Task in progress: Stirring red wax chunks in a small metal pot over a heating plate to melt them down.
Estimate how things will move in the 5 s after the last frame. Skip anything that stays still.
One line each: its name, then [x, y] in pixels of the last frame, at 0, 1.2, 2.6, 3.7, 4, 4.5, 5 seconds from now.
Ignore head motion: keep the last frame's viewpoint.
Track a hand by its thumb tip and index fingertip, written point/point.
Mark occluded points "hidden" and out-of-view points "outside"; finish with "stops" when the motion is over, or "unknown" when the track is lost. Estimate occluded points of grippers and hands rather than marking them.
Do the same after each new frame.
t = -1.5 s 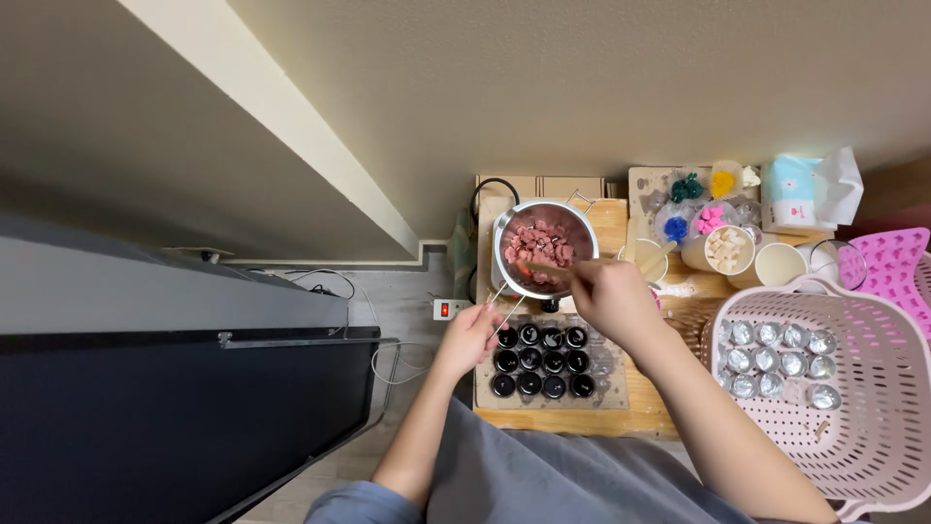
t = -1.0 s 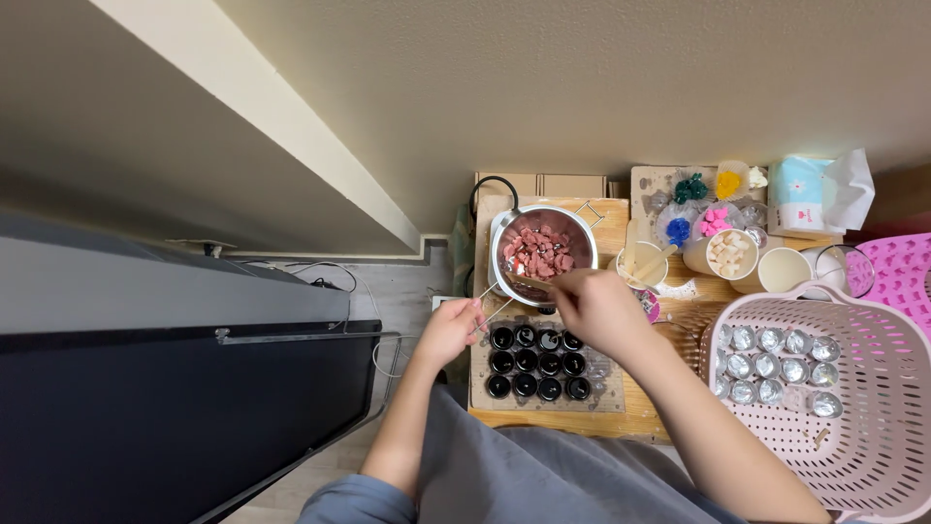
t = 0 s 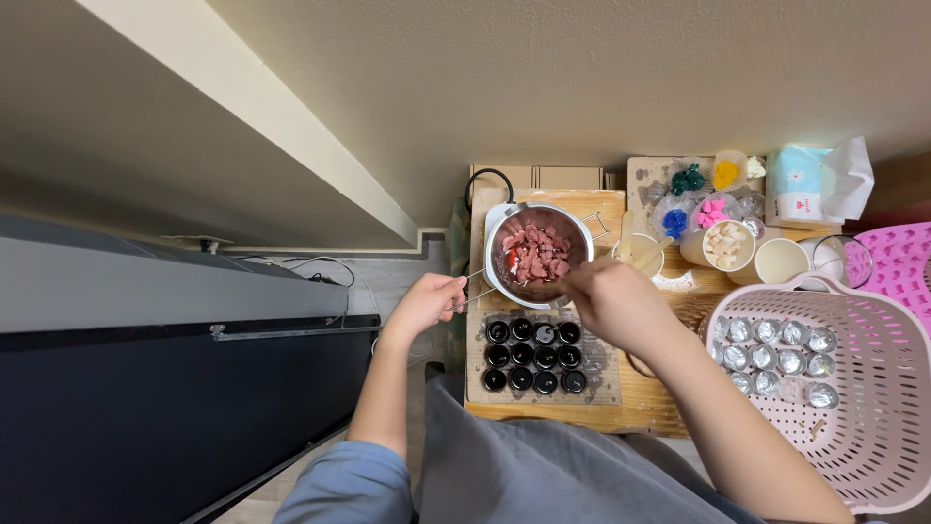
flat wooden stirring stick: [553, 288] [532, 278] [580, 261] [579, 263] [570, 265] [572, 269] [580, 273]
left hand: [463, 278]/[458, 305] [464, 281]/[456, 311] [468, 285]/[464, 313] [491, 300]/[500, 330] stops
right hand: [567, 291]/[568, 285] [549, 292]/[552, 294] [598, 277]/[589, 268] [599, 280]/[587, 268] [587, 282]/[591, 284] [588, 277]/[589, 278] [601, 280]/[606, 279]

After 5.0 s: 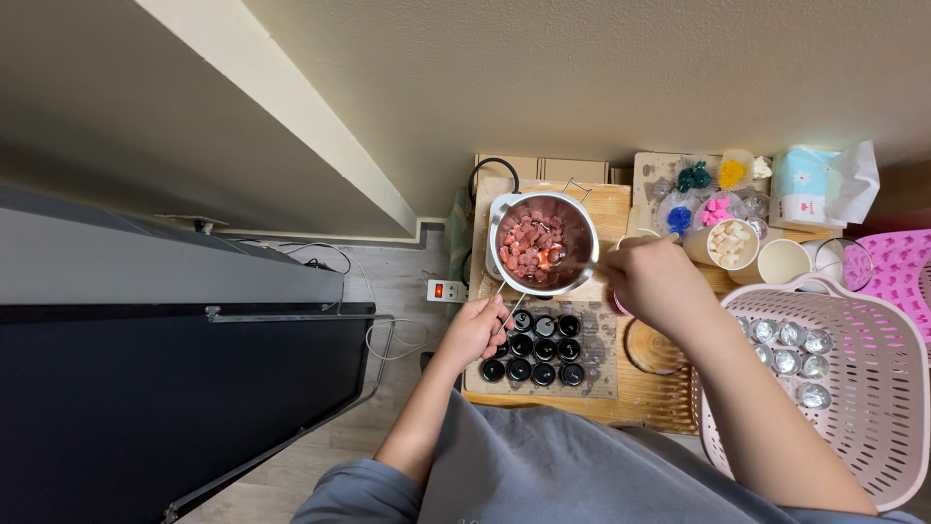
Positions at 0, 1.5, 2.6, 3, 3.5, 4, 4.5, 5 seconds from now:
flat wooden stirring stick: [586, 266] [563, 273] [538, 284] [535, 275] [540, 270] [535, 280] [533, 267] [540, 264]
left hand: [497, 296]/[505, 323] [477, 250]/[477, 219] stops
right hand: [608, 273]/[612, 273] [591, 276]/[581, 273] [556, 292]/[561, 297] [550, 292]/[557, 297] [556, 284]/[563, 291] [552, 294]/[557, 296] [544, 286]/[550, 291] [554, 276]/[560, 283]

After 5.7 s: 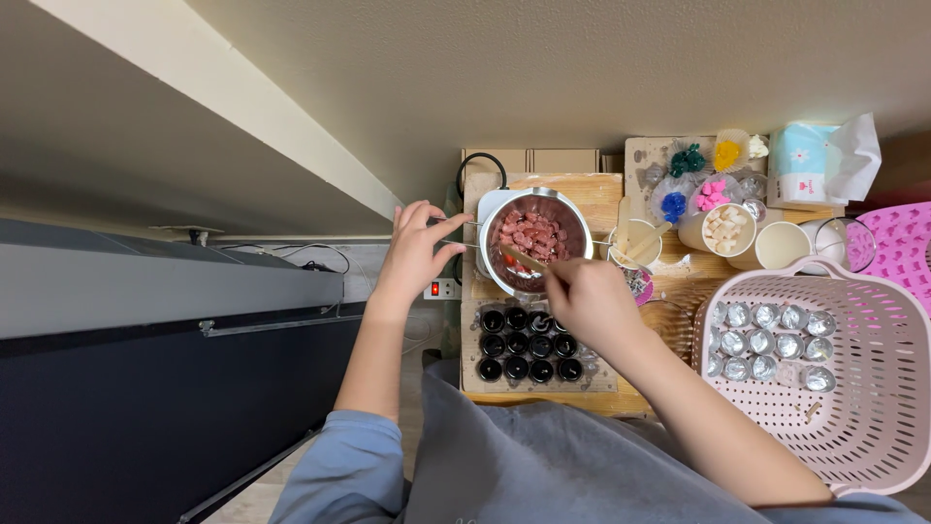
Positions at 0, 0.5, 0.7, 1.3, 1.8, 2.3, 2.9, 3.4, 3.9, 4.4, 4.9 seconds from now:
flat wooden stirring stick: [529, 262] [523, 274] [529, 263] [527, 269] [532, 274] [528, 286] [544, 283] [538, 292] [537, 289] [533, 247] [516, 271]
right hand: [544, 275]/[550, 279] [539, 285]/[543, 289] [545, 277]/[548, 281] [545, 285]/[548, 291] [552, 289]/[555, 292] [552, 301]/[552, 302] [561, 301]/[566, 306] [552, 308]/[559, 313] [555, 308]/[564, 314] [552, 264]/[559, 266] [545, 298]/[542, 290]

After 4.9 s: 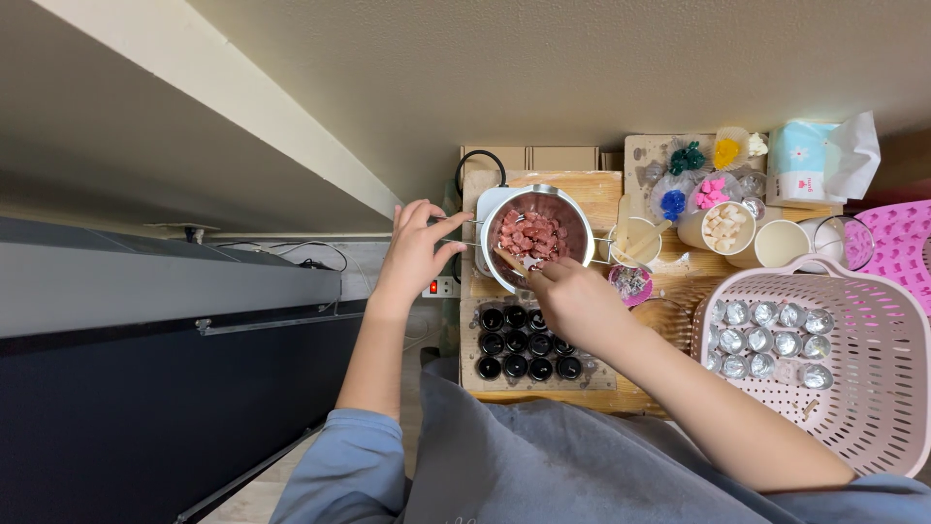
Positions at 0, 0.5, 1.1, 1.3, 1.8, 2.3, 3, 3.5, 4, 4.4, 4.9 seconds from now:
small metal melting pot with wire handle: [538, 240] [538, 241] [537, 241] [537, 240] [539, 240] [539, 240] [540, 239] [537, 238] [538, 236] [527, 225] [532, 224]
flat wooden stirring stick: [516, 266] [525, 255] [527, 262] [543, 255] [535, 269] [531, 278] [523, 271] [542, 279] [554, 276] [572, 240] [575, 231]
left hand: [465, 249]/[469, 217] [465, 249]/[469, 217] [464, 250]/[470, 217] [464, 250]/[470, 217] [465, 250]/[470, 216] [465, 249]/[470, 216] [466, 250]/[471, 216] [466, 267]/[461, 232] [495, 306]/[485, 306] [498, 300]/[485, 314] [507, 301]/[493, 315]
right hand: [545, 293]/[542, 285] [547, 280]/[546, 274] [564, 280]/[555, 272] [566, 275]/[561, 269] [557, 284]/[559, 284] [546, 290]/[553, 298] [540, 289]/[545, 295] [556, 281]/[564, 289] [575, 286]/[581, 287] [601, 259]/[611, 257] [609, 266]/[596, 240]

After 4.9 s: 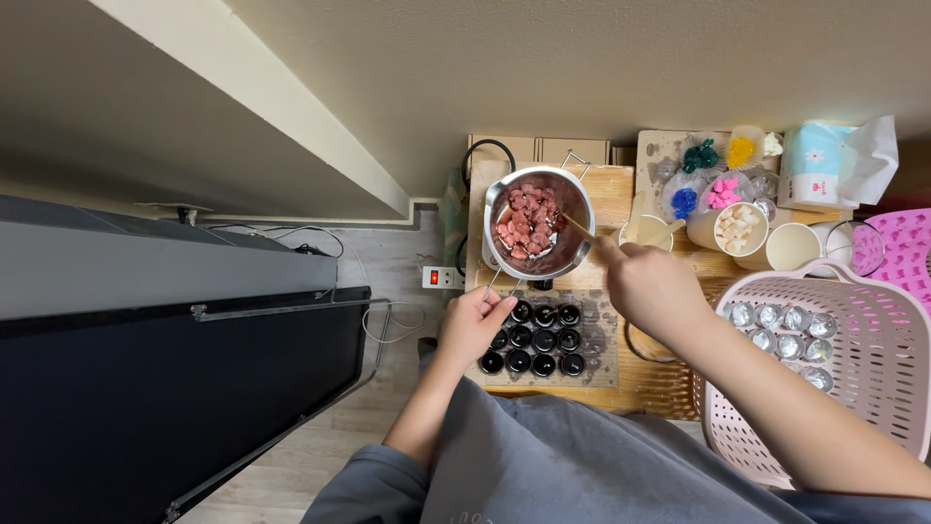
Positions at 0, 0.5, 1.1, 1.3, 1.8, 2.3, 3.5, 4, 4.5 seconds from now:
small metal melting pot with wire handle: [540, 223] [548, 221] [545, 219] [544, 217] [545, 218] [544, 217] [532, 217] [536, 223] [532, 242]
flat wooden stirring stick: [585, 231] [574, 260] [581, 231] [582, 240] [579, 231] [569, 255] [562, 253] [500, 258] [507, 256]
left hand: [512, 300]/[497, 314] [522, 299]/[509, 314] [523, 298]/[511, 314] [525, 297]/[513, 314] [529, 299]/[517, 315] [529, 298]/[517, 315] [474, 284]/[451, 278] [451, 237]/[454, 234] [454, 239]/[454, 236]
right hand: [618, 269]/[606, 242] [598, 286]/[593, 276] [607, 272]/[569, 223] [612, 273]/[607, 257] [608, 254]/[587, 234] [602, 273]/[580, 259] [605, 276]/[602, 256] [524, 262]/[518, 248] [536, 264]/[527, 261]

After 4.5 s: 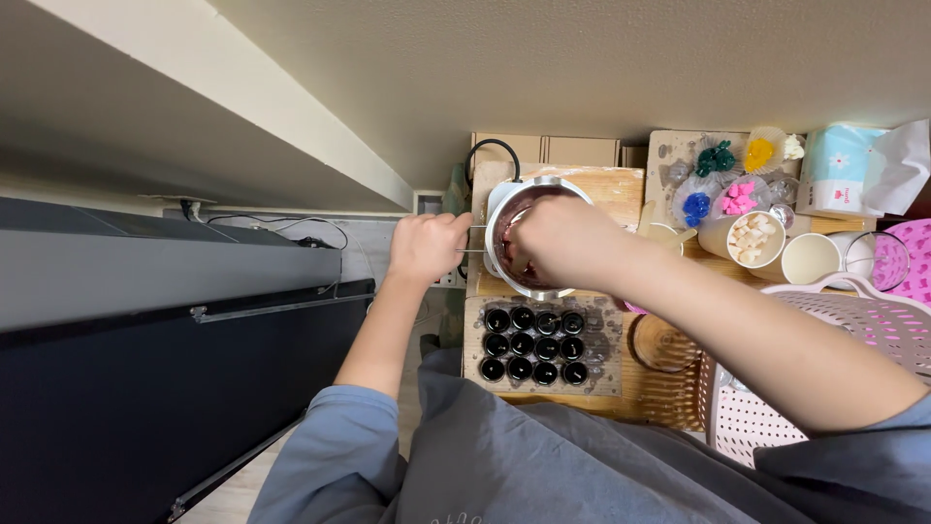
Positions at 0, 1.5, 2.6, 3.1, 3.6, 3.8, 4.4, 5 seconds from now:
right hand: [544, 262]/[534, 259] [531, 263]/[529, 257] [522, 249]/[520, 237] [540, 240]/[531, 230] [536, 255]/[525, 253] [531, 252]/[525, 245] [546, 260]/[553, 265] [539, 271]/[549, 279]

